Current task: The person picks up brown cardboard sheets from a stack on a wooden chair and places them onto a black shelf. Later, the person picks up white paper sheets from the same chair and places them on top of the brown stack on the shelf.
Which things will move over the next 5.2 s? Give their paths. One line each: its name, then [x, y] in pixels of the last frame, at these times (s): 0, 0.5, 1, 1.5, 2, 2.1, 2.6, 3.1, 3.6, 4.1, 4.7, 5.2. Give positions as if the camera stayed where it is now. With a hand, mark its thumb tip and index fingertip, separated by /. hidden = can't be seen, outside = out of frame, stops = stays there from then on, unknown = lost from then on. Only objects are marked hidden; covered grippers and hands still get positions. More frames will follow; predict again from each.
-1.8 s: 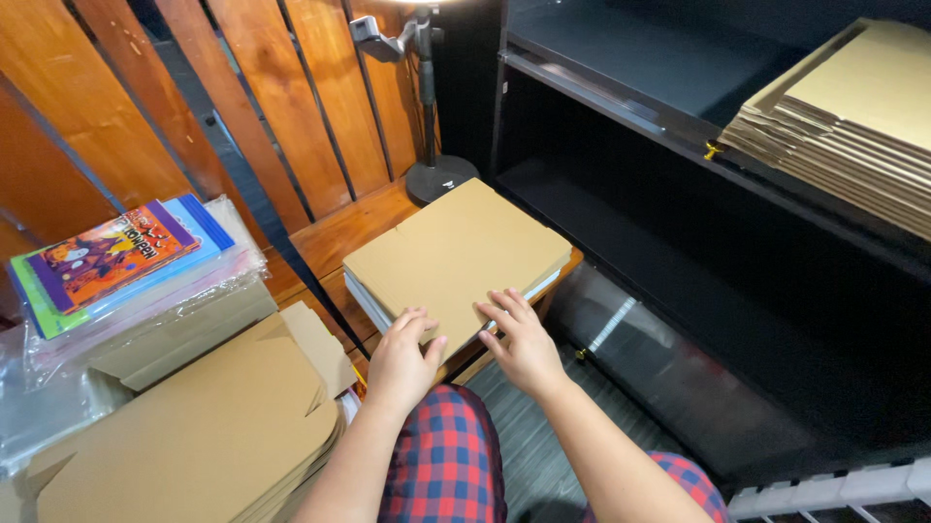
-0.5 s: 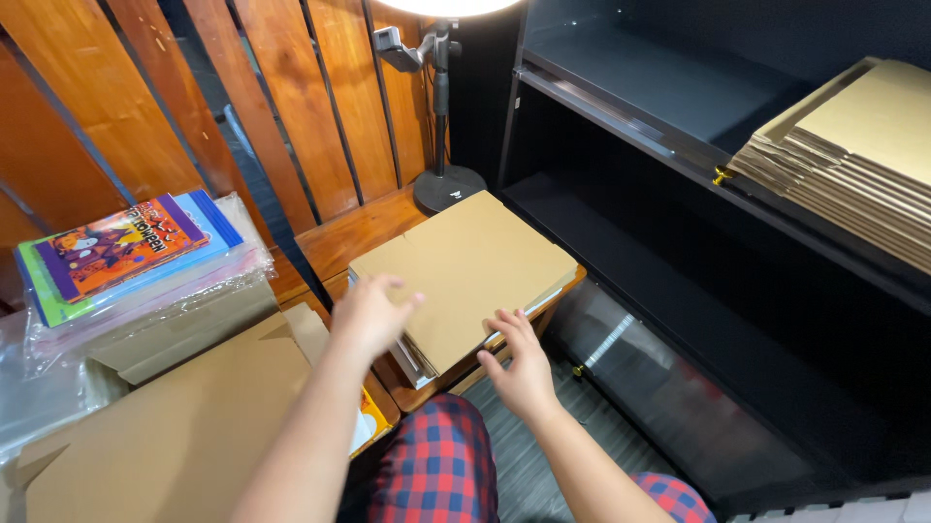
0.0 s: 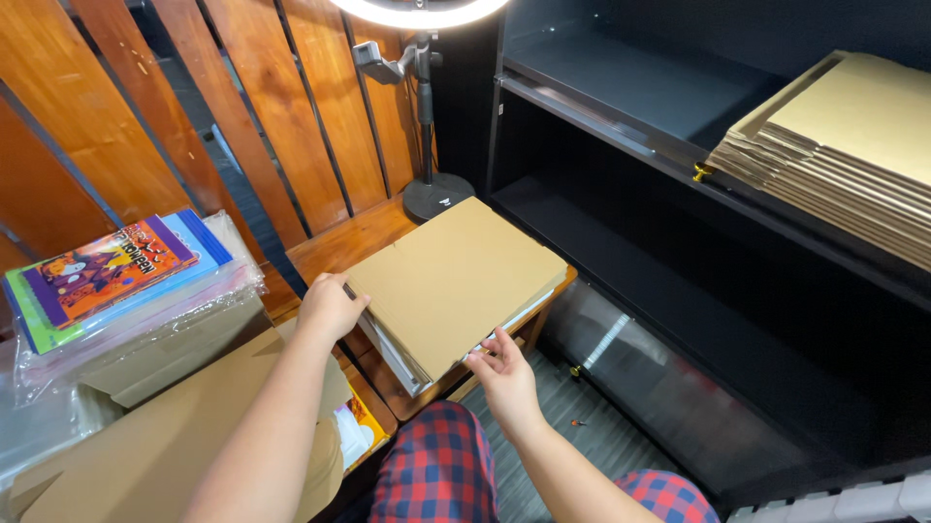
flat brown cardboard sheet: [455, 282] [455, 281] [454, 283] [450, 281] [450, 277] [450, 278] [448, 278] [447, 276] [448, 277] [467, 250] [731, 100] outside
left hand: [364, 298]/[344, 278] [367, 289]/[342, 270] [370, 301]/[343, 284] [381, 335]/[356, 309] [394, 346]/[364, 316] [394, 345]/[364, 317] [399, 345]/[365, 314] [400, 344]/[366, 313] [399, 342]/[366, 316] [419, 325]/[378, 296] [607, 191]/[569, 147] [809, 151]/[753, 100]
right hand: [469, 360]/[500, 331] [465, 364]/[495, 334] [474, 362]/[508, 331] [503, 348]/[522, 320] [525, 328]/[531, 305] [526, 325]/[531, 305] [520, 324]/[527, 293] [512, 323]/[513, 297] [516, 325]/[532, 303] [552, 295]/[555, 272] [847, 206]/[862, 170] outside

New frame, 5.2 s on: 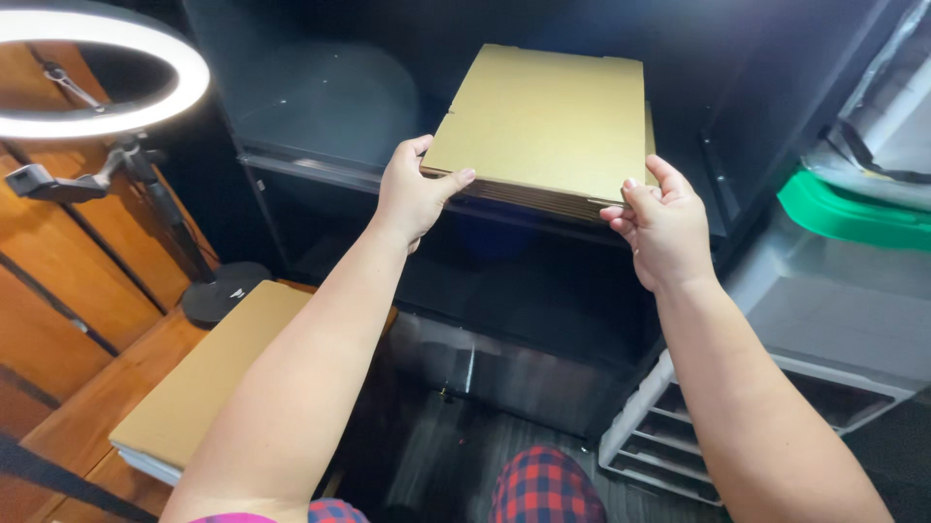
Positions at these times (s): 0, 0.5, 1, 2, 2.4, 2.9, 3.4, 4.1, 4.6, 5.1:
flat brown cardboard sheet: [545, 122] [577, 136] [580, 135] [578, 118] [578, 120] [374, 193] stops
flat brown cardboard sheet: [225, 370] [225, 370] [225, 370] [225, 370] [225, 370] [225, 370] [225, 370] [225, 370] [249, 382] [259, 376]
left hand: [471, 170]/[428, 139] [494, 175]/[450, 148] [472, 170]/[456, 143] [479, 151]/[465, 134] [479, 151]/[467, 134] [436, 207]/[420, 188] [278, 406]/[266, 394] [159, 445]/[147, 442] [137, 425]/[107, 418] [137, 429]/[118, 416]
right hand: [630, 183]/[651, 164] [637, 189]/[656, 176] [635, 210]/[646, 181] [627, 182]/[633, 161] [627, 179]/[634, 160] [605, 205]/[617, 187] [434, 342]/[434, 324] [335, 431]/[329, 419] [316, 443]/[318, 416] [294, 471]/[319, 415]

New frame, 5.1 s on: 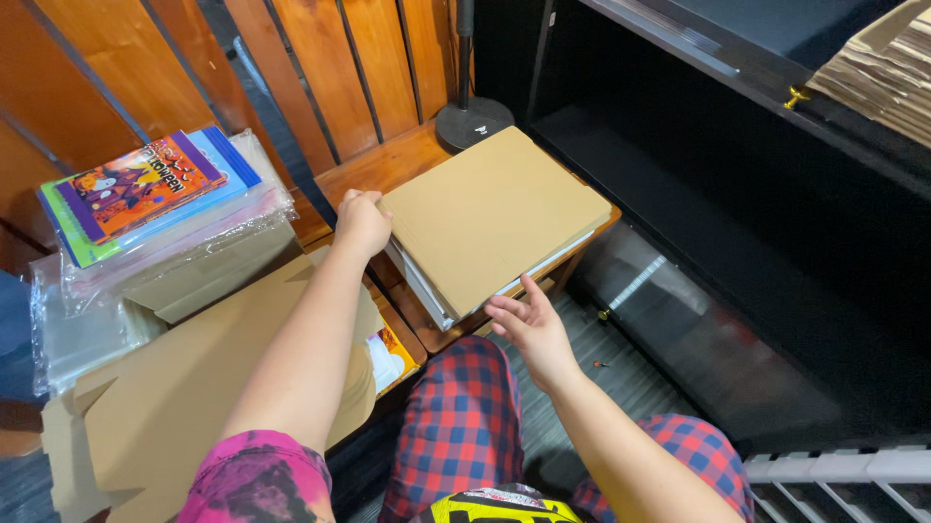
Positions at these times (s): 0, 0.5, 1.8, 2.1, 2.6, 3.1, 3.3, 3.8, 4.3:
flat brown cardboard sheet: [492, 218] [490, 215] [479, 216] [477, 215] [477, 214] [478, 215] [483, 209] [589, 89] outside
left hand: [388, 214]/[378, 197] [386, 225]/[375, 209] [414, 286]/[392, 279] [417, 283]/[394, 252] [415, 286]/[394, 254] [415, 282]/[392, 255] [415, 277]/[392, 253] [503, 195]/[459, 136] [831, 81]/outside
right hand: [494, 314]/[525, 279] [500, 311]/[531, 275] [553, 274]/[565, 250] [555, 270]/[563, 250] [556, 269]/[563, 253] [551, 273]/[563, 259] [556, 266]/[566, 249] [690, 183]/[704, 156] outside

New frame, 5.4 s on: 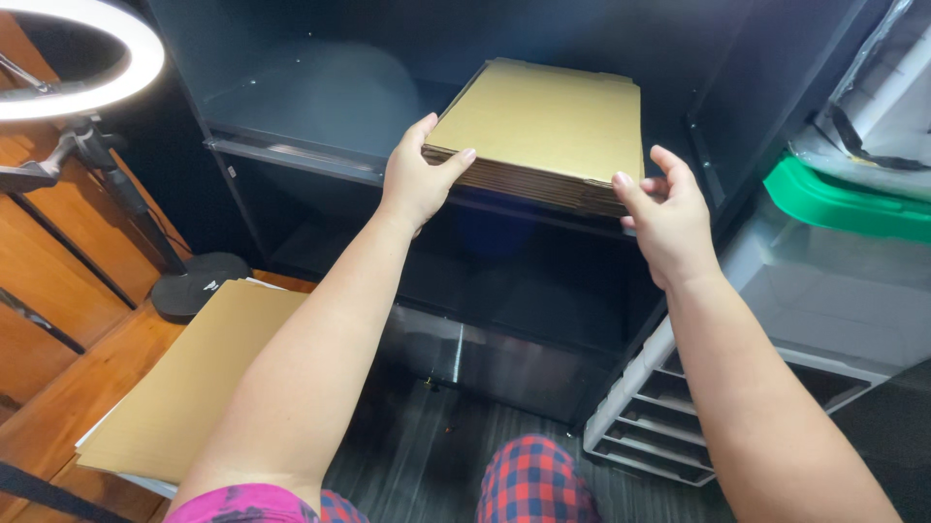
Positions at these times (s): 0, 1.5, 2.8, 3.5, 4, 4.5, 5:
flat brown cardboard sheet: [545, 121] [557, 104] [419, 138] stops
left hand: [476, 153]/[433, 116] [476, 134]/[454, 110] [453, 175]/[433, 143] [234, 416]/[227, 399] [244, 475]/[218, 449] stops
right hand: [616, 175]/[657, 153] [625, 164]/[633, 140] [630, 184]/[646, 157] [454, 310]/[448, 302] [307, 419]/[298, 400] [261, 464]/[254, 437] [260, 466]/[254, 439]

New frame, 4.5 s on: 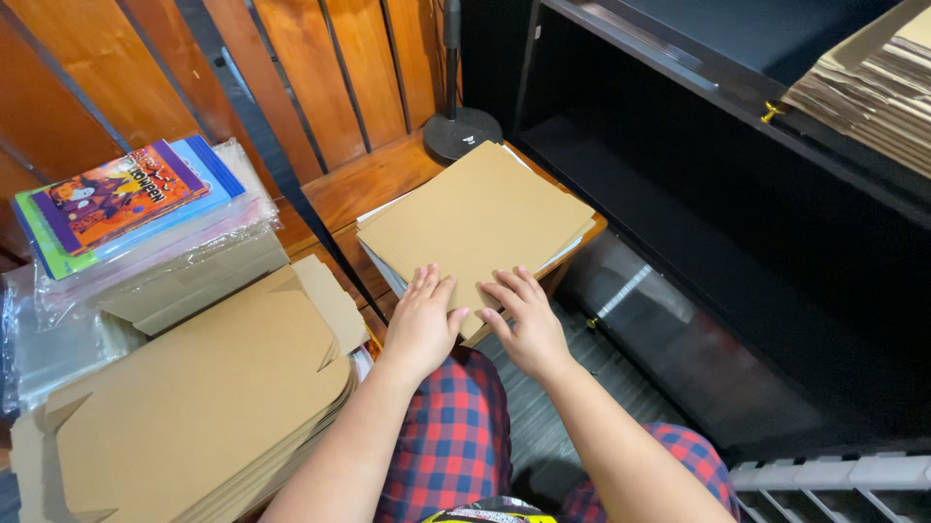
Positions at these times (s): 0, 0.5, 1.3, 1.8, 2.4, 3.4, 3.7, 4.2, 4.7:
flat brown cardboard sheet: [477, 230] [477, 230] [477, 230] [474, 231] [474, 232] [476, 218] [474, 215] stops
left hand: [466, 309]/[453, 279] [466, 308]/[451, 278] [471, 315]/[454, 280] [378, 237]/[358, 220] [379, 252]/[357, 231] [391, 268]/[378, 270] [394, 270]/[381, 275] [398, 271]/[399, 252] [401, 270]/[397, 251]
right hand: [483, 311]/[484, 286] [481, 312]/[482, 288] [483, 315]/[513, 276] [482, 314]/[531, 285] [477, 321]/[527, 286] [540, 286]/[550, 261] [546, 276]/[553, 255] [533, 274]/[537, 253] [534, 277]/[535, 254]

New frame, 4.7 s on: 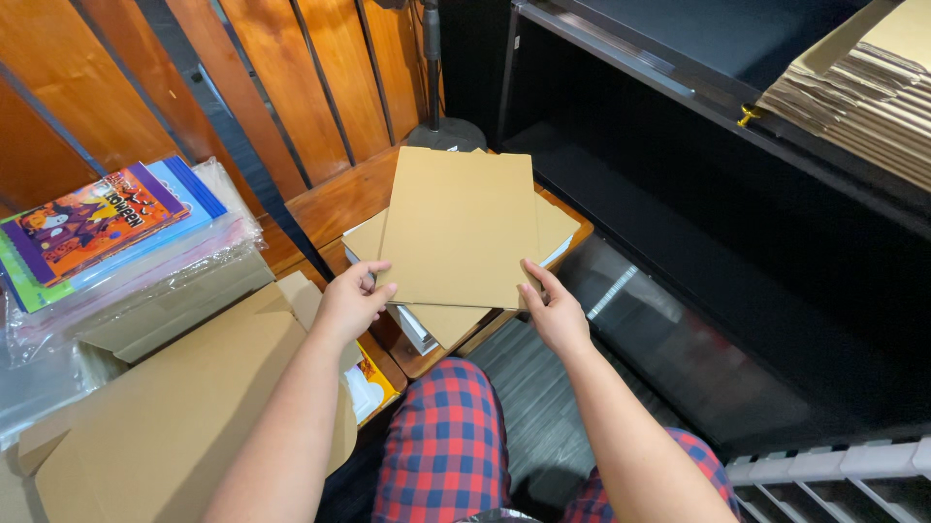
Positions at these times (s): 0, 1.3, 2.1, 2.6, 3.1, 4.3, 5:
flat brown cardboard sheet: [460, 225] [477, 196] outside outside outside outside outside
left hand: [390, 288]/[385, 269] [396, 259]/[379, 235] [780, 90]/[742, 14] outside/[892, 19] [914, 74]/[866, 19] [913, 52]/[895, 18] [830, 104]/[826, 75]
right hand: [524, 289]/[524, 266] [547, 264]/[563, 240] outside outside outside outside outside

